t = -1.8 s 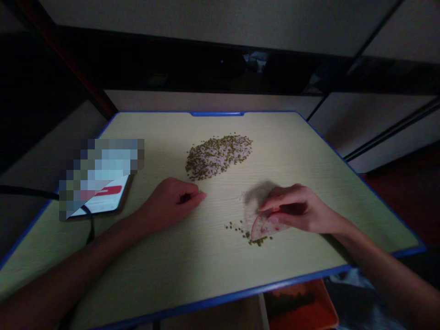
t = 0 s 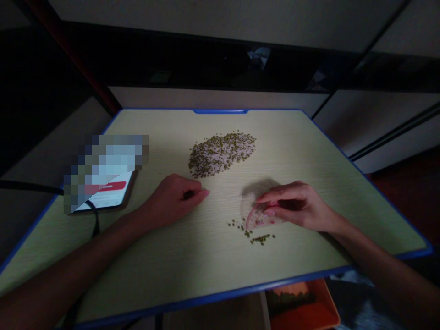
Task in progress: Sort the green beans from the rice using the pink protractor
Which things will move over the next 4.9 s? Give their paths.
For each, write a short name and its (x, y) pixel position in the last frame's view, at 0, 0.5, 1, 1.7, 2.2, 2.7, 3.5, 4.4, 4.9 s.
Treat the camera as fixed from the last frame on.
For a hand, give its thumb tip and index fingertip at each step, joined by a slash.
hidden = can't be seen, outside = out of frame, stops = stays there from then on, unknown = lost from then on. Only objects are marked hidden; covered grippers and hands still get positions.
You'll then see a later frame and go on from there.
pink transparent protractor: (263, 217) (264, 220) (262, 226) (264, 205) (266, 208) (261, 200) (261, 211) (262, 215) (258, 222)
right hand: (265, 213)/(255, 207) (266, 215)/(256, 211) (267, 220)/(255, 216) (269, 203)/(262, 198) (267, 205)/(260, 199) (265, 199)/(258, 192) (264, 205)/(253, 202) (266, 209)/(255, 206) (262, 216)/(251, 213)

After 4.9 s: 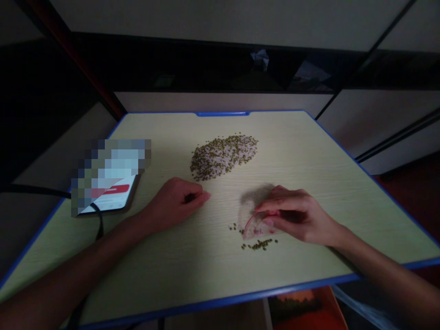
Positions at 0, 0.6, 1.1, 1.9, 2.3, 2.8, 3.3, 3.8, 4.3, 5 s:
pink transparent protractor: (260, 226) (262, 225) (260, 216) (259, 222) (257, 228) (255, 221) (253, 216) (252, 212) (248, 216) (247, 237)
right hand: (264, 220)/(253, 217) (267, 217)/(256, 213) (262, 213)/(253, 209) (262, 216)/(254, 215) (260, 219)/(253, 220) (259, 215)/(251, 213) (257, 210)/(250, 206) (257, 207)/(250, 203) (253, 213)/(246, 206) (252, 232)/(239, 227)

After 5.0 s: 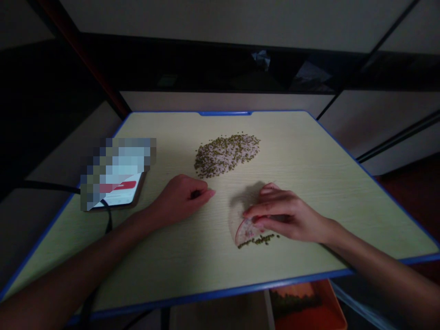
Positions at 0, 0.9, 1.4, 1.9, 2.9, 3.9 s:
pink transparent protractor: (250, 231) (261, 238) (257, 282) (200, 284) (272, 250) (274, 203)
small cluster of green beans: (258, 240) (263, 250) (266, 254) (266, 254) (280, 238) (280, 233)
right hand: (255, 227)/(243, 222) (267, 228)/(257, 227) outside/(255, 309) (204, 326)/(186, 295) (280, 269)/(268, 249) (278, 200)/(271, 202)

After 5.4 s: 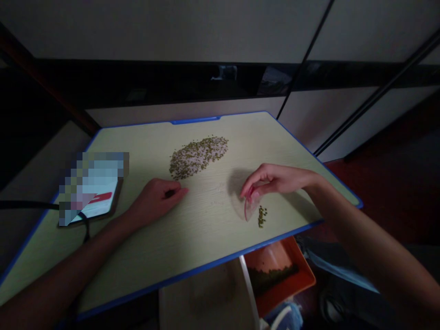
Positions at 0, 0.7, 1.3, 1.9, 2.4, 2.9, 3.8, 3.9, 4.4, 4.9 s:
pink transparent protractor: (251, 204) (256, 211) (272, 223) (275, 224) (278, 225) (271, 179) (211, 200) (205, 210) (223, 194) (230, 213)
small cluster of green beans: (262, 216) (264, 219) (279, 233) (284, 236) hidden hidden hidden hidden hidden hidden
small patch of white rice grains: (221, 190) (221, 190) (221, 190) (221, 190) (221, 190) (221, 190) (206, 207) (204, 220) (194, 233) (194, 233)
right hand: (251, 202)/(242, 201) (250, 205)/(247, 203) (266, 218)/(262, 215) (272, 219)/(266, 213) (275, 222)/(270, 214) (270, 172)/(272, 170) (216, 194)/(216, 191) (209, 200)/(210, 199) (226, 190)/(228, 185) (230, 205)/(237, 206)

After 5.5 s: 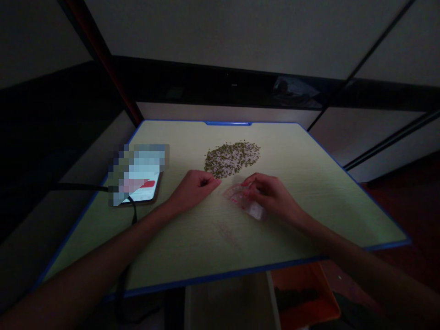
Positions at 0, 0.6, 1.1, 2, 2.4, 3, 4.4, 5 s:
pink transparent protractor: (242, 199) (217, 219) (256, 161) (271, 150) (269, 151) (270, 151) (272, 152) (269, 150)
right hand: (243, 194)/(243, 191) (217, 214)/(212, 221) (259, 155)/(253, 150) (273, 150)/(271, 143) (272, 152)/(267, 144) (273, 153)/(268, 146) (273, 154)/(270, 148) (270, 150)/(266, 143)

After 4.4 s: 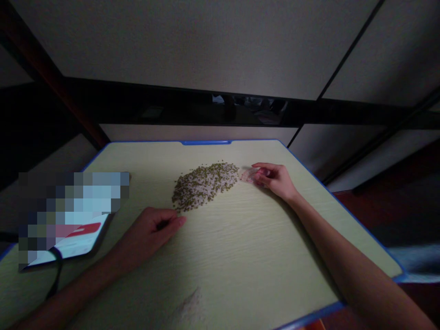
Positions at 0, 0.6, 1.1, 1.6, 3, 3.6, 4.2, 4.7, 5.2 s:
left hand: (184, 219)/(164, 237) (185, 219)/(165, 236) (185, 218)/(164, 236) (185, 219)/(165, 236) (185, 219)/(164, 237) (185, 220)/(164, 236) (184, 215)/(165, 237) (157, 196)/(149, 218) (142, 190)/(134, 188)

